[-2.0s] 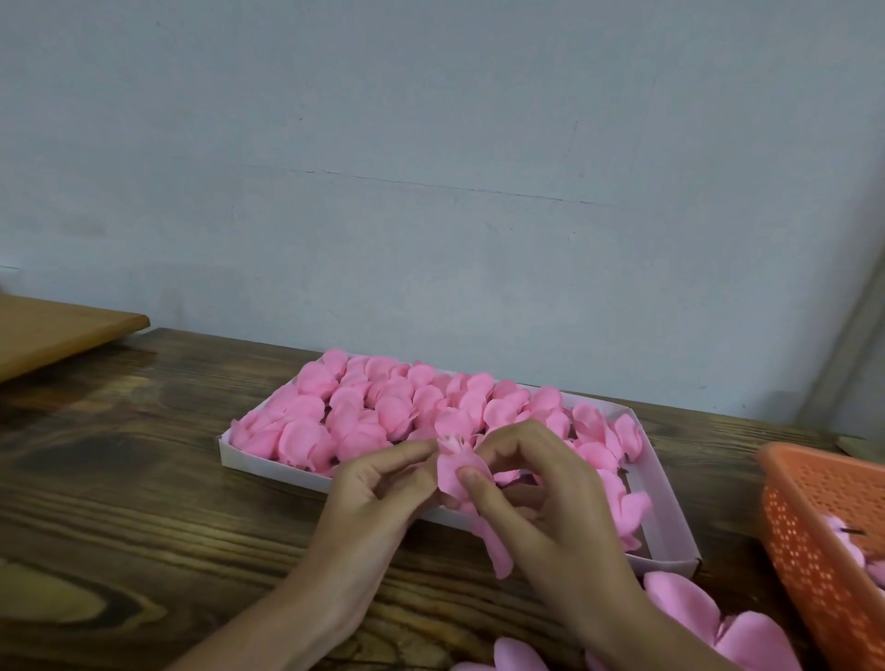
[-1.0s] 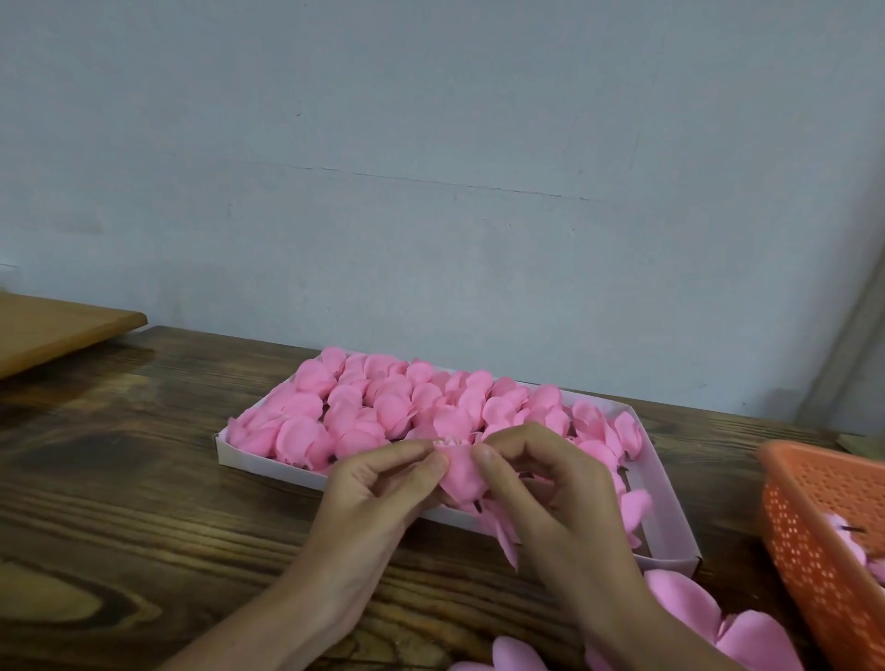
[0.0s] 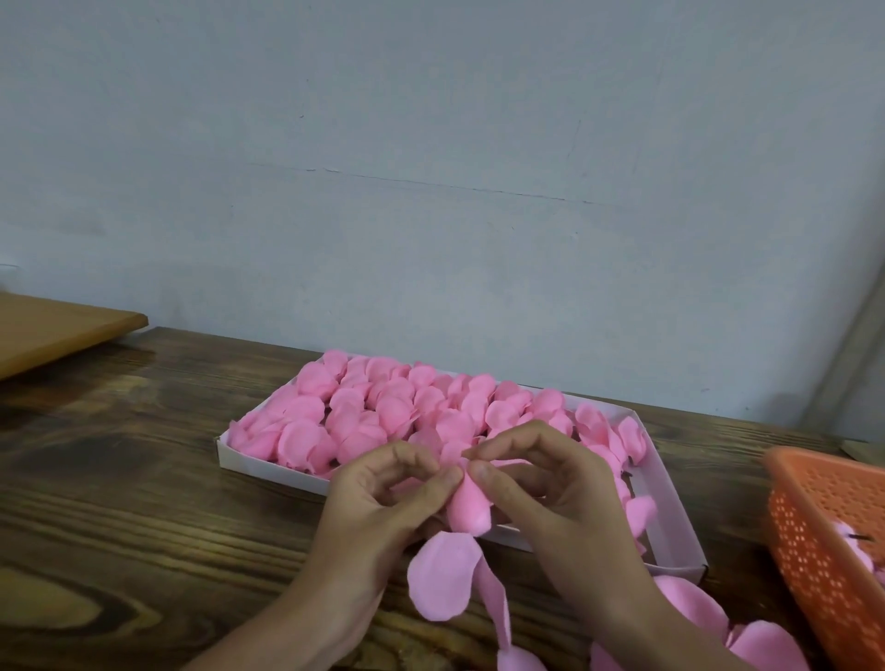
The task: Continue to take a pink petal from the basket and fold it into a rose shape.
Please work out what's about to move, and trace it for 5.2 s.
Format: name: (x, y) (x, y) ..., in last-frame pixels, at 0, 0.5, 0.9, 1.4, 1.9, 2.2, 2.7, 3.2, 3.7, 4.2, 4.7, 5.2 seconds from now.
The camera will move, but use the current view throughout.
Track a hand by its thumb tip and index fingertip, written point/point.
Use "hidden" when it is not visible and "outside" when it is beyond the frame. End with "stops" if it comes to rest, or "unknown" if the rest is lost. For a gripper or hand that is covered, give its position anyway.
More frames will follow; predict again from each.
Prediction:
pink foam rose bud: (469, 504) (478, 509) (471, 501) (437, 468) (444, 472) (464, 472) (469, 474) (469, 479) (463, 482) (457, 475) (440, 459) (459, 473)
left hand: (461, 481)/(449, 483) (483, 505)/(476, 474) (469, 493)/(461, 465) (440, 457)/(429, 449) (441, 468)/(441, 459) (438, 463)/(446, 461) (470, 484)/(455, 458) (460, 481)/(451, 468) (452, 475)/(459, 458) (445, 466)/(456, 444) (432, 442)/(448, 432) (457, 466)/(464, 436)
right hand: (476, 470)/(480, 464) (480, 468)/(497, 467) (478, 458)/(482, 481) (446, 547)/(426, 499) (448, 486)/(461, 487) (463, 474)/(473, 482) (470, 474)/(481, 481) (476, 467)/(489, 484) (465, 479)/(482, 467) (457, 478)/(487, 459) (428, 525)/(429, 516) (456, 488)/(470, 478)

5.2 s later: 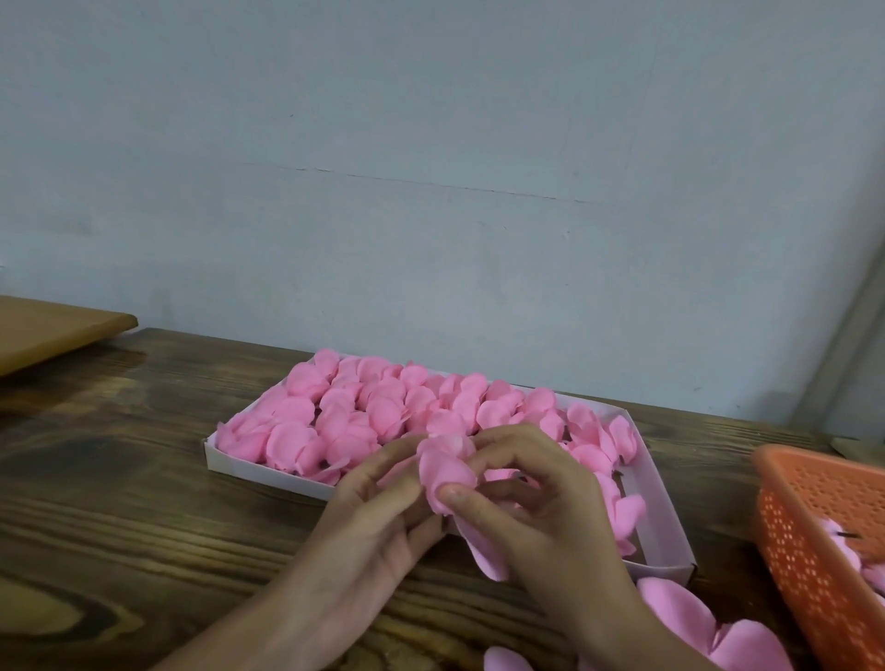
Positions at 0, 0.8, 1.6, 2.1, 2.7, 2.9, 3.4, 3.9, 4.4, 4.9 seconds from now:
pink foam rose bud: (447, 473) (422, 456) (431, 458) (441, 456) (417, 492) (412, 502) (407, 505) (404, 517) (392, 509) (398, 472)
left hand: (445, 466)/(453, 436) (417, 451)/(443, 445) (429, 456)/(432, 430) (438, 468)/(442, 426) (469, 536)/(457, 455) (467, 531)/(449, 491) (462, 527)/(443, 505) (455, 530)/(447, 482) (450, 503)/(436, 474) (469, 444)/(435, 433)
right hand: (443, 489)/(457, 479) (436, 494)/(477, 452) (438, 508)/(465, 476) (442, 496)/(468, 477) (450, 500)/(441, 489) (445, 510)/(440, 500) (411, 540)/(433, 521) (419, 532)/(403, 488) (418, 524)/(402, 484) (404, 544)/(414, 480)

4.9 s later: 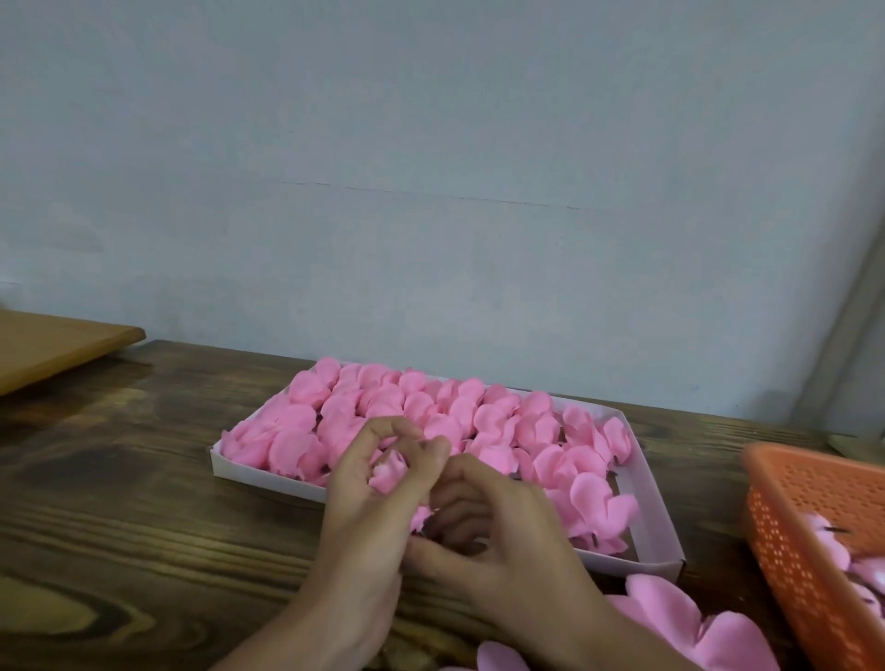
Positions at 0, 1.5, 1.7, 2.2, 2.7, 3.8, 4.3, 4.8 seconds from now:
pink foam rose bud: (391, 475) (392, 496) (388, 491) (377, 490) (378, 486) (382, 487) (383, 486) (364, 486)
left hand: (458, 447)/(428, 437) (465, 459)/(454, 508) (454, 459)/(444, 513) (457, 454)/(454, 492) (451, 463)/(438, 519) (450, 444)/(434, 518) (444, 453)/(446, 510) (424, 451)/(406, 505)
right hand: (399, 543)/(408, 482) (401, 500)/(387, 521) (405, 509)/(388, 497) (406, 538)/(391, 512) (397, 524)/(391, 522) unknown

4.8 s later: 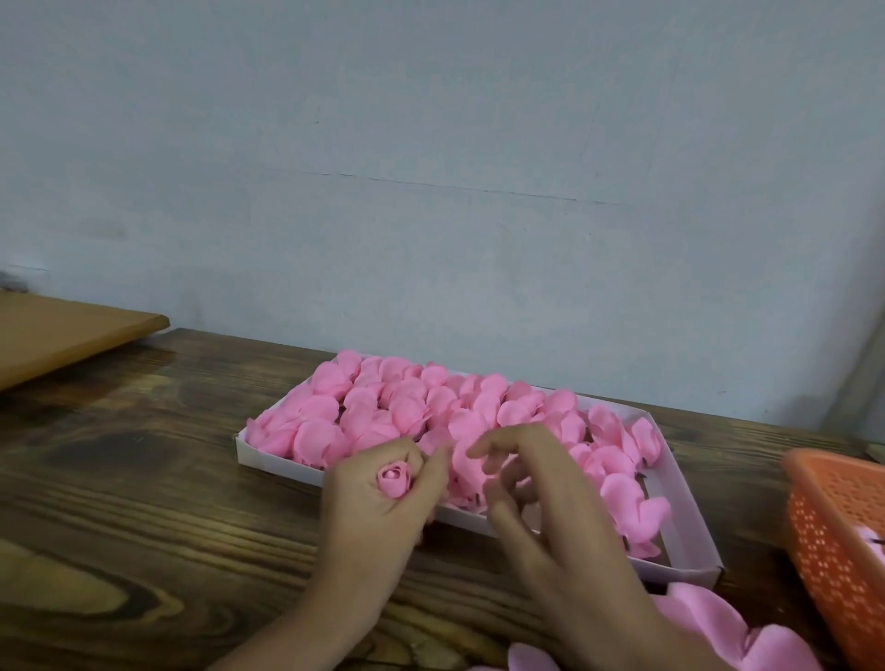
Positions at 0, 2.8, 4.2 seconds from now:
pink foam rose bud: (394, 479) (410, 491) (378, 466)
pink five-lobed petal sheet: (528, 661) (528, 660) (492, 486)
left hand: (456, 445)/(436, 499) (449, 469)/(406, 522) (463, 463)/(406, 499)
right hand: (507, 504)/(481, 481) (490, 653)/outside (506, 452)/(501, 462)

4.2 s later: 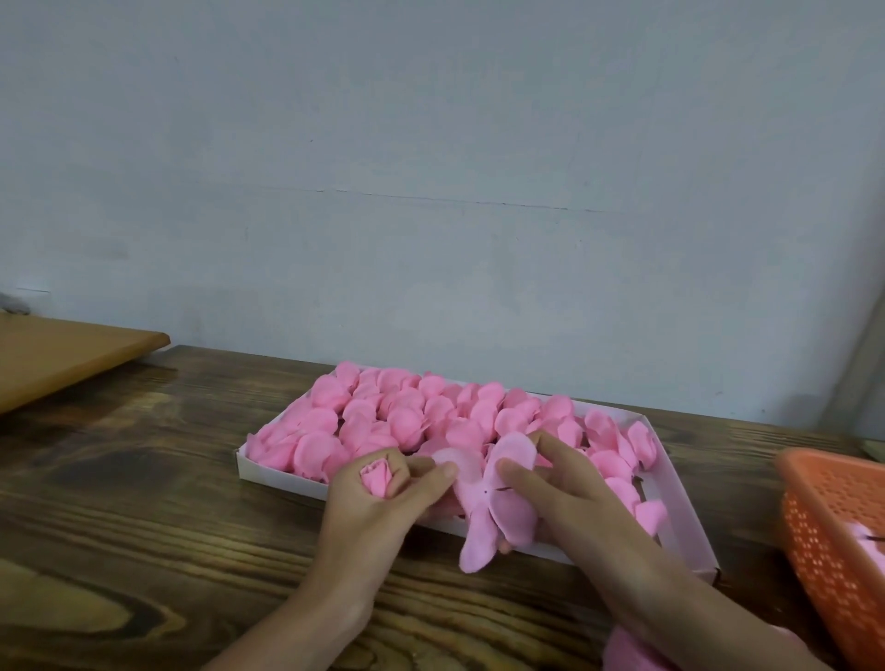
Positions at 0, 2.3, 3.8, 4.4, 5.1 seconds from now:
pink foam rose bud: (376, 477) hidden (524, 435) (531, 447) (502, 467)
pink five-lobed petal sheet: (488, 494) (494, 524) (492, 452) (484, 454) (477, 488)
right hand: (502, 460)/(497, 469) (508, 445)/(519, 464) (510, 461)/(522, 430) (519, 469)/(523, 428) (497, 488)/(498, 454)

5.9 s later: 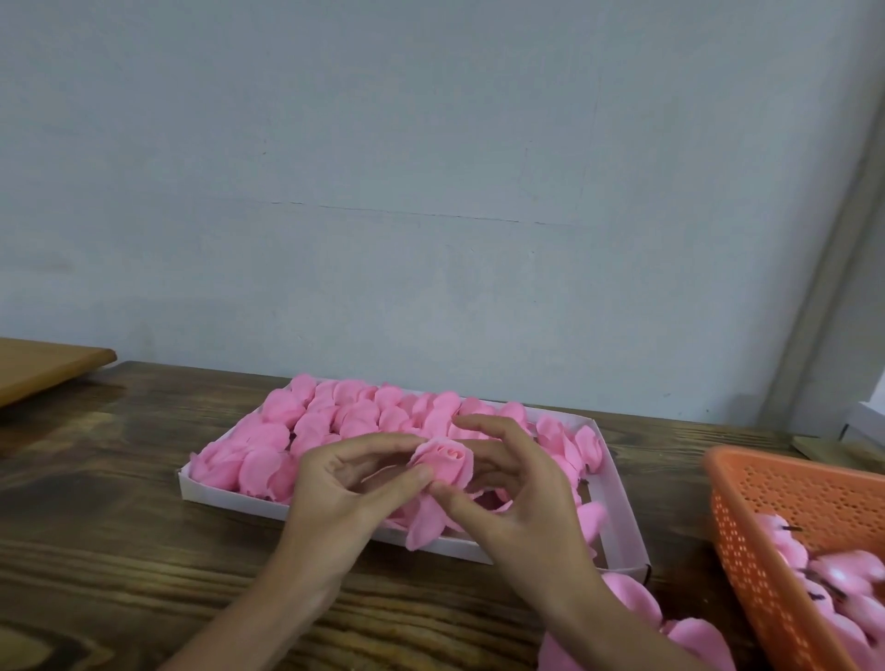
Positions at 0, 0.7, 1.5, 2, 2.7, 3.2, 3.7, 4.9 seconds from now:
pink foam rose bud: (442, 465) (452, 460) (444, 461) (452, 467) (476, 440) (442, 477) (418, 508) (359, 490)
pink five-lobed petal sheet: (430, 501) (442, 509) (419, 499) (442, 513) (434, 463) (425, 523) (416, 557) (384, 530)
left hand: (428, 475)/(425, 432) (427, 462)/(422, 427) (407, 459)/(402, 423) (419, 459)/(422, 436) (421, 465)/(421, 456) (386, 433)/(408, 481) (378, 440)/(428, 461) (332, 431)/(373, 480)
right hand: (432, 486)/(454, 425) (435, 483)/(445, 441) (434, 483)/(440, 444) (432, 483)/(446, 452) (462, 455)/(483, 439) (421, 490)/(443, 465) (400, 530)/(422, 495) (389, 530)/(428, 517)

